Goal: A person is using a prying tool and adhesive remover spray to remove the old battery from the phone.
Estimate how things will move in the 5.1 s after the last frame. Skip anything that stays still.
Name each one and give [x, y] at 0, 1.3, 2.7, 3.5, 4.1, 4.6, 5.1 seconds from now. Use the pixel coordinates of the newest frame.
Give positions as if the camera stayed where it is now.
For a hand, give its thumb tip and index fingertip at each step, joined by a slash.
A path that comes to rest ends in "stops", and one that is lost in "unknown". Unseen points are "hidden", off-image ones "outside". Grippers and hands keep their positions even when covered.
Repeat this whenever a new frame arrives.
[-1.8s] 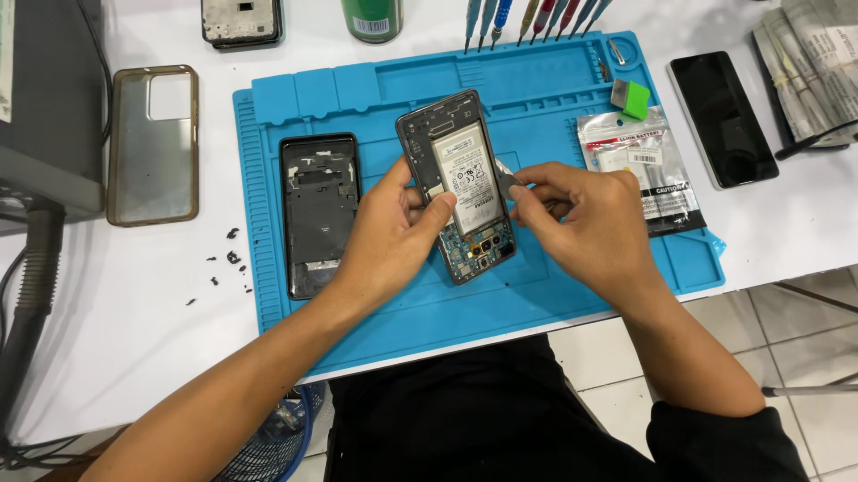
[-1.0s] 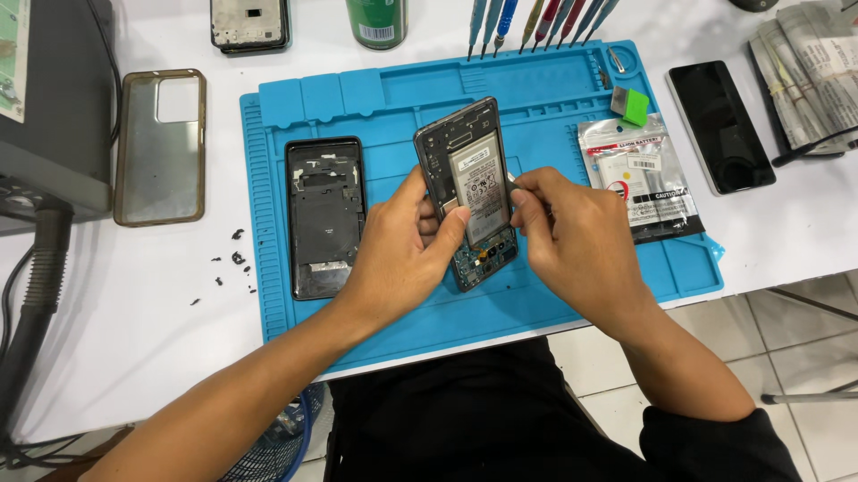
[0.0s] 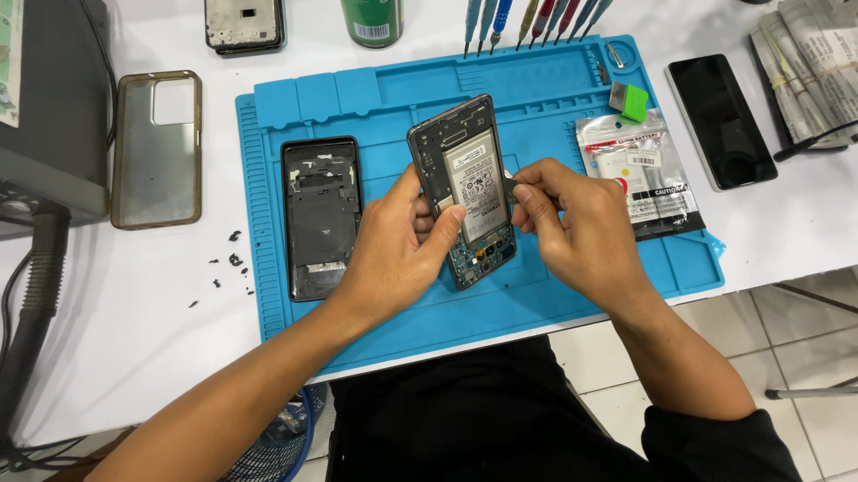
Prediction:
right hand: [522, 185]/[509, 197] [523, 180]/[511, 195] [521, 181]/[511, 198] [525, 187]/[514, 194] [524, 166]/[515, 180] stops

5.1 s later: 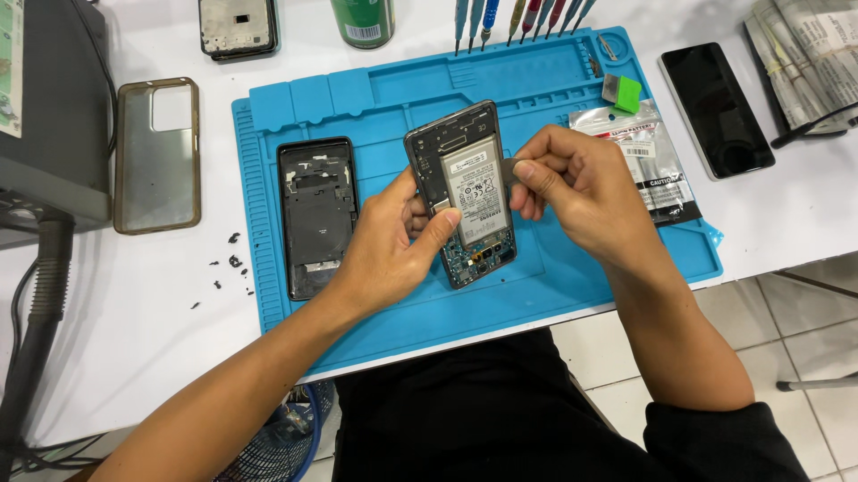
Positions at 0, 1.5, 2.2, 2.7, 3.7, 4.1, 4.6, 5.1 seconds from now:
opened phone with exposed circuit board: [461, 194] [461, 195] [463, 196] [465, 196] [464, 195] [466, 196] [463, 197] [443, 220]
old white phone battery: [475, 189] [474, 191] [476, 193] [480, 192] [477, 191] [479, 195] [476, 193] [451, 207]
thin metal prying pick: [509, 170] [511, 172] [512, 174] [514, 176] [516, 194] [518, 199] [514, 200] [477, 228]
left hand: [455, 201]/[462, 173] [456, 201]/[465, 176] [457, 203]/[465, 177] [462, 204]/[467, 176] [459, 199]/[468, 174] [461, 203]/[470, 179] [458, 202]/[466, 178] [436, 204]/[448, 181]
right hand: [515, 163]/[507, 173] [512, 161]/[506, 173] [512, 164]/[508, 175] [524, 177]/[516, 188] [514, 191]/[517, 197] [518, 194]/[521, 200] [515, 193]/[517, 200] [506, 177]/[506, 162]

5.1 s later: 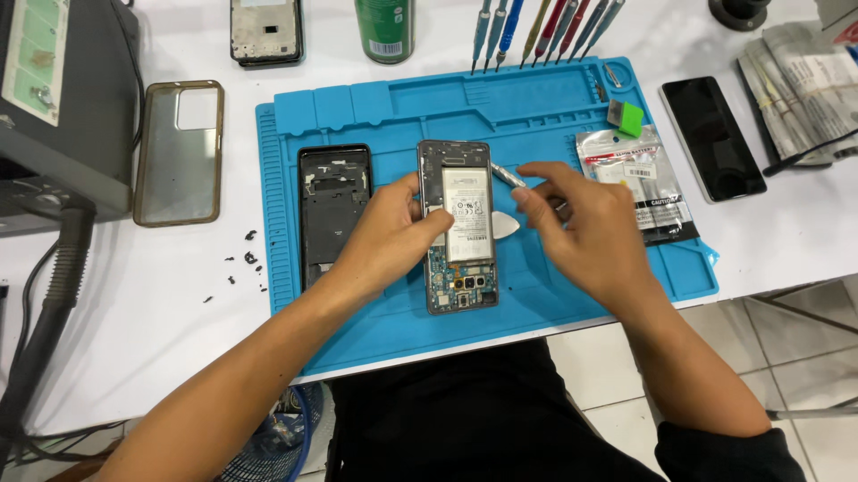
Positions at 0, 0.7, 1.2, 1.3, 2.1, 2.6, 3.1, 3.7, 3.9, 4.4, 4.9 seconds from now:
opened phone with exposed circuit board: [459, 226] [450, 241] [451, 247] [452, 246] [455, 243] stops
old white phone battery: [466, 214] [455, 228] [453, 232] [455, 233] [462, 232] stops
green spray can: [385, 27] [385, 27] [455, 92] [470, 106] [592, 219] [582, 234] [585, 238] [585, 239] [590, 240] [621, 240] [625, 243]
left hand: [454, 209]/[464, 189] [443, 236]/[414, 158] [444, 242]/[412, 177] [446, 243]/[414, 179] [450, 244]/[422, 173] [456, 245]/[425, 166] stops
right hand: [521, 188]/[521, 174] [481, 32]/outside unknown

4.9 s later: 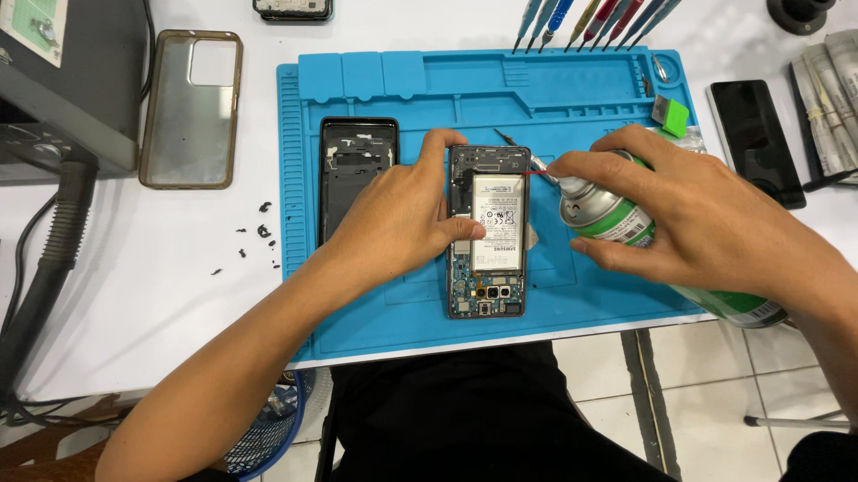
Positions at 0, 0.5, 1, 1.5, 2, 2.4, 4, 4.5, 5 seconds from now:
green spray can: [665, 248] [667, 249] [667, 248] [623, 242] [626, 241] [626, 241] outside outside [459, 43]
right hand: [585, 248]/[553, 164] [586, 249]/[554, 165] [588, 246]/[556, 159] [537, 249]/[500, 166] [538, 249]/[502, 166] [537, 249]/[502, 172] outside outside outside

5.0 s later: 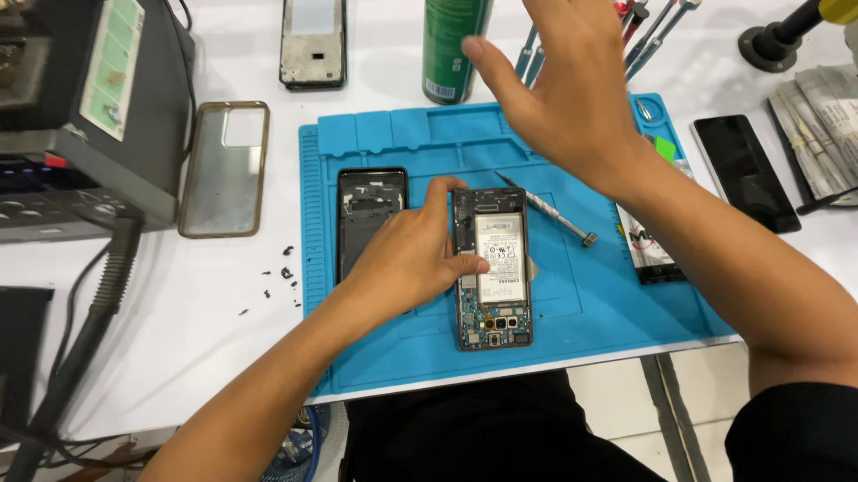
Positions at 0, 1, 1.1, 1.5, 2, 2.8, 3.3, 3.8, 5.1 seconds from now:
left hand: [490, 269]/[464, 195] [487, 267]/[465, 195] [487, 266]/[464, 195] [487, 262]/[469, 193] [489, 259]/[472, 193] [491, 254]/[475, 189] [490, 256]/[475, 175] [533, 297]/[474, 163] [518, 295]/[479, 160]
right hand: [483, 66]/[504, 31] [538, 266]/[548, 303] [538, 267]/[547, 302] [537, 269]/[539, 291] [537, 268]/[524, 269] [539, 265]/[532, 266] [537, 267]/[528, 266] [529, 274]/[524, 269] [525, 274]/[533, 275]

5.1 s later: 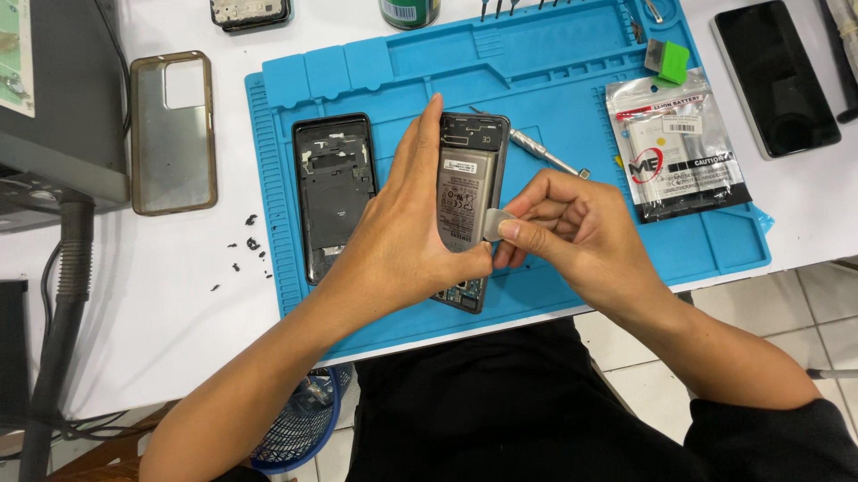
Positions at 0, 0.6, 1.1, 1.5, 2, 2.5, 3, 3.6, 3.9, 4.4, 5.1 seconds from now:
opened phone with exposed circuit board: [463, 212] [464, 210] [463, 210] [467, 210] [467, 210] [465, 210] [468, 209] [472, 200] [465, 195] [470, 206] [469, 230]
old white phone battery: [464, 201] [464, 200] [463, 199] [467, 200] [467, 200] [464, 199] [465, 195] [458, 172] [454, 163] [462, 173] [468, 203]
thin metal prying pick: [496, 225] [497, 223] [496, 222] [497, 221] [498, 217] [500, 211] [502, 200] [543, 193] [574, 191] [541, 222] [541, 222]
left hand: [491, 251]/[437, 96] [497, 249]/[437, 94] [497, 247]/[433, 94] [494, 248]/[433, 94] [494, 249]/[433, 95] [492, 248]/[434, 94] [481, 242]/[436, 95] [466, 206]/[432, 97] [463, 199]/[429, 92] [469, 215]/[440, 100] [441, 151]/[448, 108]
right hand: [499, 226]/[510, 227] [498, 225]/[508, 224] [495, 229]/[509, 227] [496, 225]/[511, 241] [494, 216]/[508, 235] [497, 214]/[511, 217] [506, 201]/[520, 206] [549, 188]/[554, 200] [586, 197]/[594, 201] [519, 152]/[491, 143] [501, 165]/[471, 180]

